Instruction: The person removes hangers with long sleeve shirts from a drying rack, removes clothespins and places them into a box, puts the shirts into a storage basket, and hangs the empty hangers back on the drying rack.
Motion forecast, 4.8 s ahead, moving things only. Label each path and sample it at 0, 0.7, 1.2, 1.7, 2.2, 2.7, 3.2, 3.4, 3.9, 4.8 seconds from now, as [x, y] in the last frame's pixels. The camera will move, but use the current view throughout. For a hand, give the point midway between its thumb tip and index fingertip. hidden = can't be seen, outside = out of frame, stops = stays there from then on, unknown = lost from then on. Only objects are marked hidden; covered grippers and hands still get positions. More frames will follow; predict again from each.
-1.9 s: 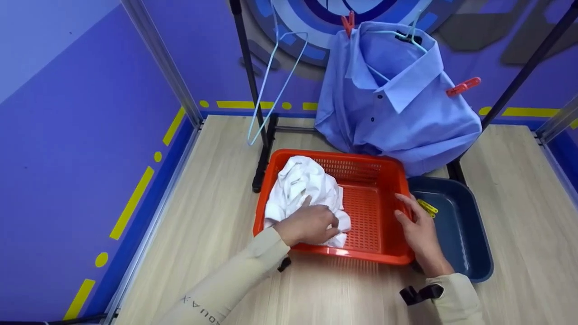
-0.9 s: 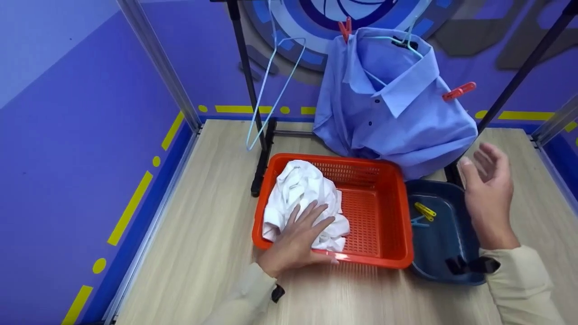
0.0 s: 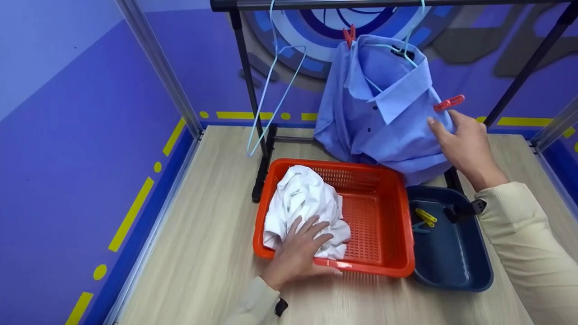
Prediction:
blue long sleeve shirt: [386, 116] [383, 115] [386, 107] [384, 111] [381, 121] [378, 135] [374, 149] [376, 155] [376, 168] [373, 177]
light blue wire hanger: [396, 58] [397, 55] [407, 43] [405, 53] [395, 73] [384, 96] [379, 122] [381, 131] [379, 150] [357, 180]
red clothespin: [449, 103] [448, 97] [462, 94] [466, 109] [465, 129] [459, 149] [457, 168] [460, 175] [459, 187] [446, 209]
red clothespin: [349, 35] [351, 32] [357, 16] [347, 22] [334, 37] [315, 62] [304, 91] [305, 103] [305, 126] [280, 159]
left hand: [340, 256] [339, 256] [339, 256] [339, 256] [338, 257] [338, 257] [336, 249] [328, 234] [299, 194] [300, 169]
right hand: [436, 121] [440, 123] [452, 122] [455, 136] [452, 153] [444, 167] [450, 189] [453, 195] [454, 208] [435, 213]

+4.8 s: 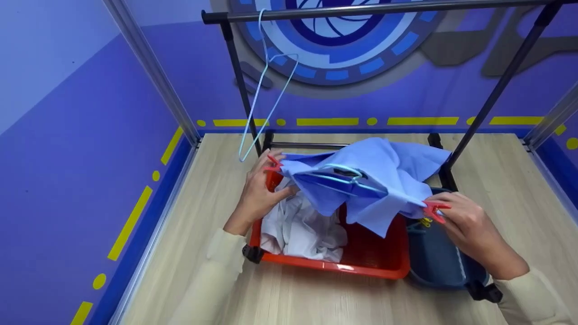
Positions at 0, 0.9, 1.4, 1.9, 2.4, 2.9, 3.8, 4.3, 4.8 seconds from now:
blue long sleeve shirt: [366, 181] [362, 182] [360, 171] [356, 168] [337, 169] [331, 175] [334, 185] stops
light blue wire hanger: [350, 183] [347, 175] [332, 153] [326, 147] [309, 149] [305, 156] [327, 183] stops
red clothespin: [435, 210] [411, 176] [390, 134] [381, 127] [359, 130] [355, 138] [379, 177] [382, 182] [383, 184]
red clothespin: [274, 165] [276, 183] [269, 177] [263, 174] [249, 180] [240, 187] [257, 200] stops
left hand: [294, 175] [292, 195] [286, 190] [279, 188] [267, 192] [258, 200] [272, 215] stops
right hand: [426, 215] [432, 204] [421, 221] [404, 226] [406, 222] [406, 219] [405, 196] [389, 187] [390, 190]

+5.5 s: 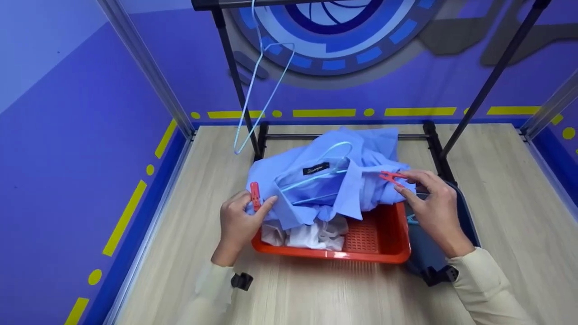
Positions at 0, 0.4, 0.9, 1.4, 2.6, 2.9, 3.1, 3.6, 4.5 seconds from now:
blue long sleeve shirt: [330, 177] [330, 177] [331, 177] [331, 177] [331, 177] [331, 178] [331, 178] [331, 174] [298, 170]
light blue wire hanger: [323, 176] [322, 176] [322, 176] [322, 176] [321, 175] [321, 175] [321, 175] [316, 170] [271, 157]
red clothespin: [392, 178] [406, 180] [422, 193] [420, 217] [418, 245] [418, 246] stops
red clothespin: [255, 195] [254, 195] [254, 195] [254, 195] [253, 195] [253, 195] [252, 194] [250, 194] [192, 190]
left hand: [271, 208] [270, 209] [270, 209] [269, 209] [268, 209] [268, 209] [268, 208] [267, 207] [211, 202]
right hand: [401, 185] [413, 187] [427, 199] [424, 222] [425, 248] [425, 235] [422, 223] [403, 217] [399, 220]

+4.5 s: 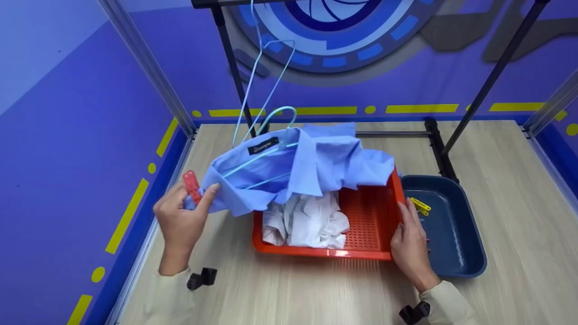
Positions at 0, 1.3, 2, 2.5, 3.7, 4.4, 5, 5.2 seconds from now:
blue long sleeve shirt: [298, 167] [317, 173] [318, 173] [309, 171] [304, 171] [310, 171] [315, 169] [315, 170]
light blue wire hanger: [271, 153] [353, 185] [359, 176] [362, 174] [359, 169] [347, 169] stops
red clothespin: [192, 187] [297, 177] [316, 162] [317, 164] [319, 163] [343, 160] [366, 169] [381, 168]
left hand: [212, 199] [305, 194] [320, 177] [321, 175] [317, 176] [310, 179] [303, 179] [302, 179]
right hand: [401, 217] [399, 217] [383, 190] [334, 167] [332, 163] [355, 163] [379, 170] [392, 172]

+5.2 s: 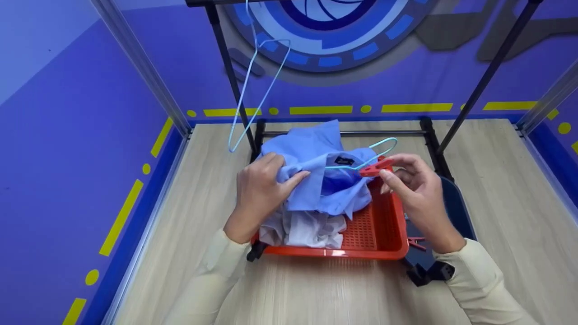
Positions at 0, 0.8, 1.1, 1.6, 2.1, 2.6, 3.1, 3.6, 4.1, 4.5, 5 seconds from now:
light blue wire hanger: [341, 167] [343, 168] [344, 168] [344, 168] [343, 167] [343, 168] [344, 171] [347, 178] stops
red clothespin: [377, 168] [413, 182] [412, 198] [419, 206] [413, 231] [415, 232] stops
left hand: [298, 179] [296, 179] [296, 179] [296, 179] [296, 180] [295, 180] [296, 182] [298, 185] [294, 179] [306, 170] [320, 177]
right hand: [388, 171] [417, 180] [413, 196] [414, 210] [413, 231] [408, 231] [405, 204] [395, 168] [392, 181] [389, 180] [385, 181]

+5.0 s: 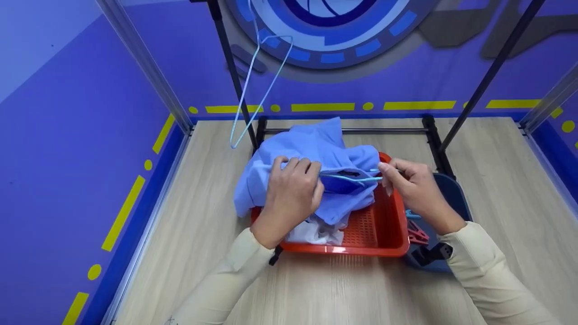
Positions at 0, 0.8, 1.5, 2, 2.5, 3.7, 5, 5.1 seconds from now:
blue long sleeve shirt: [309, 169] [311, 168] [316, 164] [317, 165] [309, 173] [306, 180] stops
light blue wire hanger: [346, 178] [343, 178] [345, 181] [344, 180] [351, 172] [415, 143] [398, 143] [394, 139]
left hand: [322, 175] [296, 168] [290, 159] [294, 161] [307, 166] [347, 212] [363, 212] [364, 209]
right hand: [386, 180] [404, 189] [417, 199] [418, 199] [440, 199] [513, 181] [447, 167] [428, 173]

